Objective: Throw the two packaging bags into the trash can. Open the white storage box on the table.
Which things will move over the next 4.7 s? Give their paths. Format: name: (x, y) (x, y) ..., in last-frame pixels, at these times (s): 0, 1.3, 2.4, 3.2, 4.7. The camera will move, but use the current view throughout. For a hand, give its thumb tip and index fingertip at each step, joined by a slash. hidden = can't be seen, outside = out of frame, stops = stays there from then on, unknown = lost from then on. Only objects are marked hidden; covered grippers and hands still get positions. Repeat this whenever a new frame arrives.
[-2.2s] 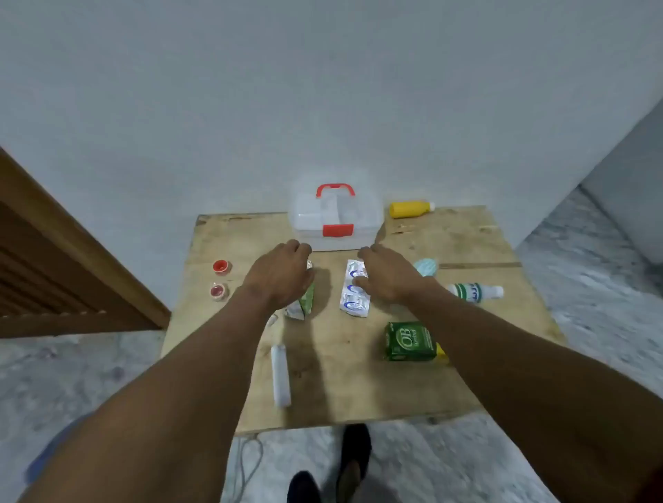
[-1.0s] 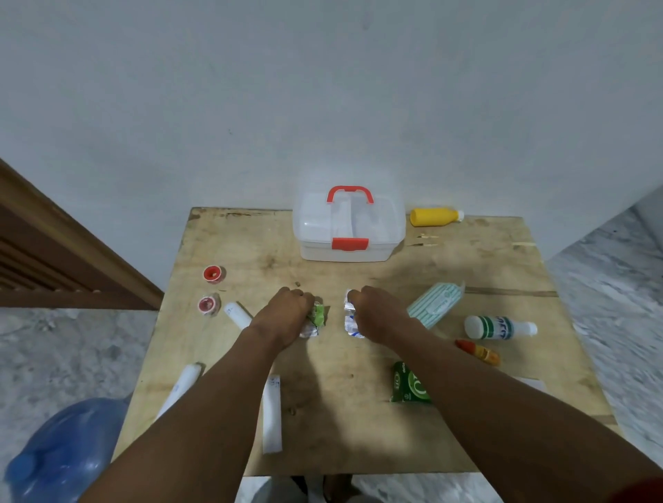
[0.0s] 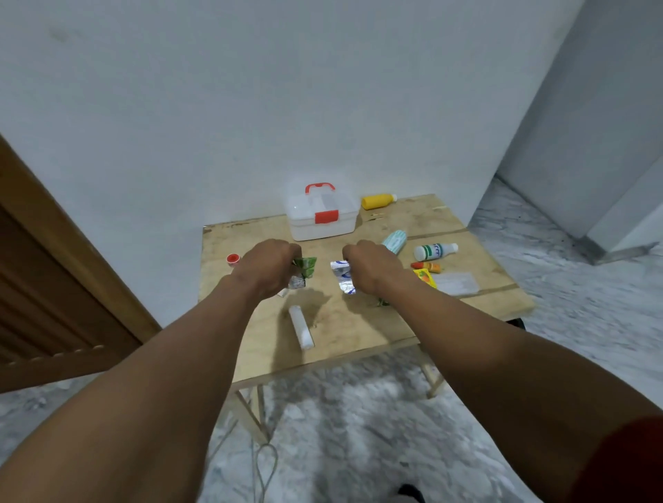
green and silver packaging bag: (302, 271) (531, 216) (517, 284) (468, 316) hidden
white and blue packaging bag: (343, 276) (563, 234) (540, 284) (475, 313) hidden
left hand: (292, 263)/(294, 260) (517, 212)/(519, 210) (513, 279)/(514, 279) (472, 318)/(465, 312) (587, 245)/(566, 231)
right hand: (360, 269)/(352, 258) (577, 233)/(569, 230) (544, 281)/(541, 283) (489, 316)/(480, 310) (605, 212)/(582, 193)

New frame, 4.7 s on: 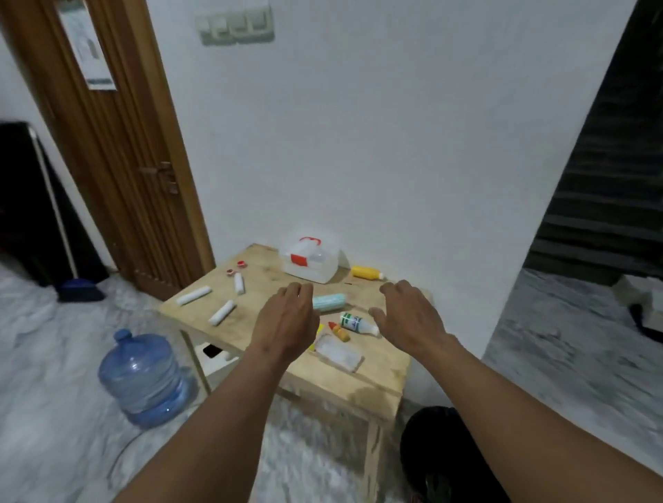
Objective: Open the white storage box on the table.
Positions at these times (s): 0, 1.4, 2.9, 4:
white storage box with red handle: (310, 258) (310, 258) (306, 254) (296, 255)
left hand: (314, 312)/(309, 294) (270, 241)/(272, 234) (284, 248)/(292, 240) (275, 255)/(277, 237)
right hand: (371, 305)/(383, 288) (286, 260)/(297, 262) (299, 249)/(303, 252) (288, 251)/(292, 255)

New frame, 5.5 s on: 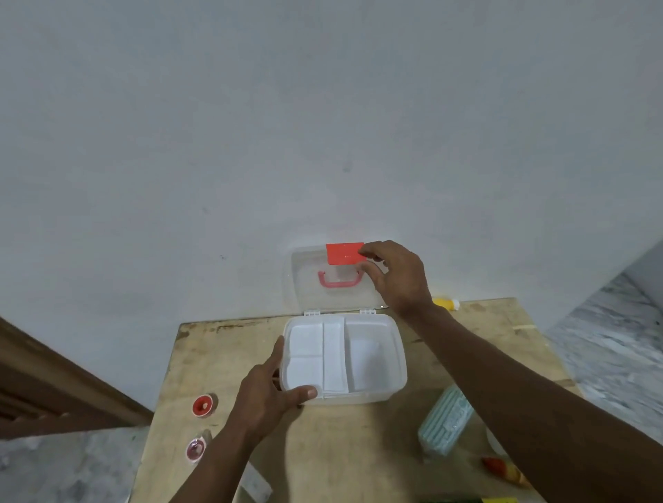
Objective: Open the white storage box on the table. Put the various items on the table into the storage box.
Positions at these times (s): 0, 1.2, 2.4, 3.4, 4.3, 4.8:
green and yellow OB medicine pack: (492, 500) (492, 500) (425, 428) (358, 347) (351, 350) (356, 369)
left hand: (315, 386)/(291, 331) (325, 393)/(282, 339) (325, 396)/(285, 343) (326, 395)/(294, 341) (340, 396)/(303, 340) (342, 407)/(301, 343)
right hand: (361, 265)/(361, 253) (431, 439)/(443, 414) (442, 476)/(451, 414) (368, 362)/(374, 327) (331, 366)/(342, 341) (364, 367)/(370, 345)

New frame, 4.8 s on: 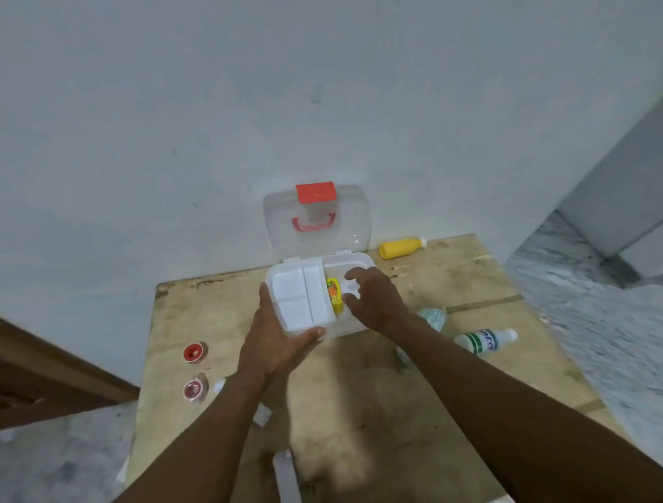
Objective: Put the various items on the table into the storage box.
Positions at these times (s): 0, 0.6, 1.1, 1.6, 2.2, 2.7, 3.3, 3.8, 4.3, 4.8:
flat translucent plastic case: (521, 426) (521, 426) (529, 412) (519, 403) (410, 323) (356, 286) (333, 282) stops
teal striped packet: (426, 327) (426, 327) (426, 327) (426, 327) (426, 327) (426, 327) (426, 327) (426, 327) (426, 327) (416, 338)
right hand: (345, 297)/(349, 278) (475, 386)/(469, 365) (520, 421)/(514, 376) (514, 418)/(503, 378) (416, 344)/(420, 304) (369, 297)/(380, 268) (325, 295)/(330, 267) (340, 287)/(350, 262) (432, 314)/(448, 305) (418, 310)/(437, 301)

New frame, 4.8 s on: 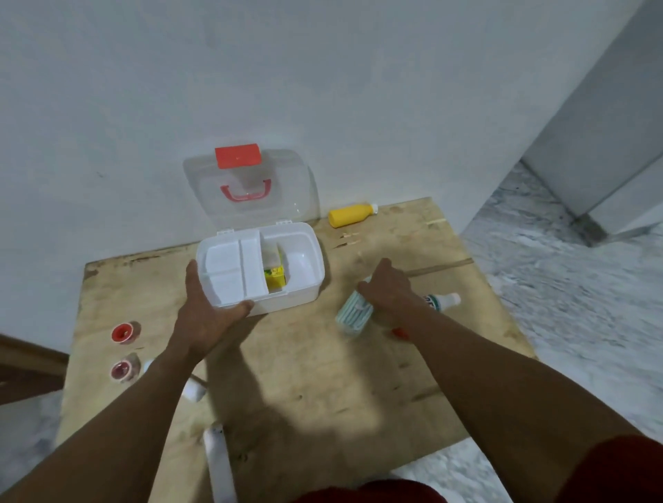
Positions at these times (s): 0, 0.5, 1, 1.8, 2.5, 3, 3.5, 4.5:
teal striped packet: (358, 307) (353, 293) (334, 254) (294, 269) (282, 280) (277, 286) stops
white bottle with green label: (436, 303) (436, 303) (436, 303) (436, 303) (436, 303) (436, 303) (436, 303) (421, 305)
right hand: (360, 279)/(381, 269) (351, 270)/(367, 270) (341, 231)/(364, 232) (295, 264)/(308, 239) (284, 287)/(291, 268) (288, 285)/(289, 278) (299, 263)/(296, 260) (422, 288)/(452, 288)

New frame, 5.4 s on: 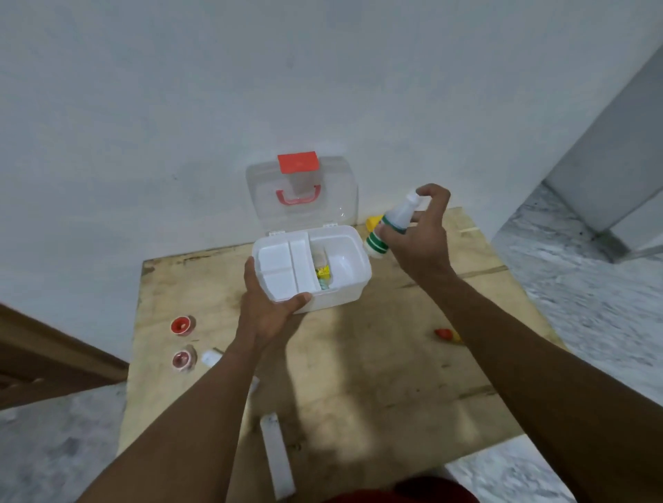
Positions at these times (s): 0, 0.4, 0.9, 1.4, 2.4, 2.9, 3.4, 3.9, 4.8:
white bottle with green label: (392, 225) (349, 232) (345, 239) (341, 251) stops
yellow bottle with white cap: (374, 223) (374, 223) (374, 223) (374, 223) (374, 223) (383, 222) (380, 224) (390, 222) (348, 254)
left hand: (309, 296)/(260, 255) (310, 292)/(263, 252) (312, 288)/(272, 251) (310, 288)/(270, 252) (310, 291)/(269, 248) (313, 286)/(274, 246) (312, 283)/(272, 247) (314, 291)/(273, 249) (307, 288)/(270, 251)
right hand: (386, 226)/(417, 197) (340, 246)/(353, 209) (337, 253)/(347, 221) (346, 257)/(346, 230) (389, 216)/(398, 227) (387, 213)/(412, 215) (377, 212)/(409, 209) (382, 230)/(400, 199) (344, 266)/(348, 240)

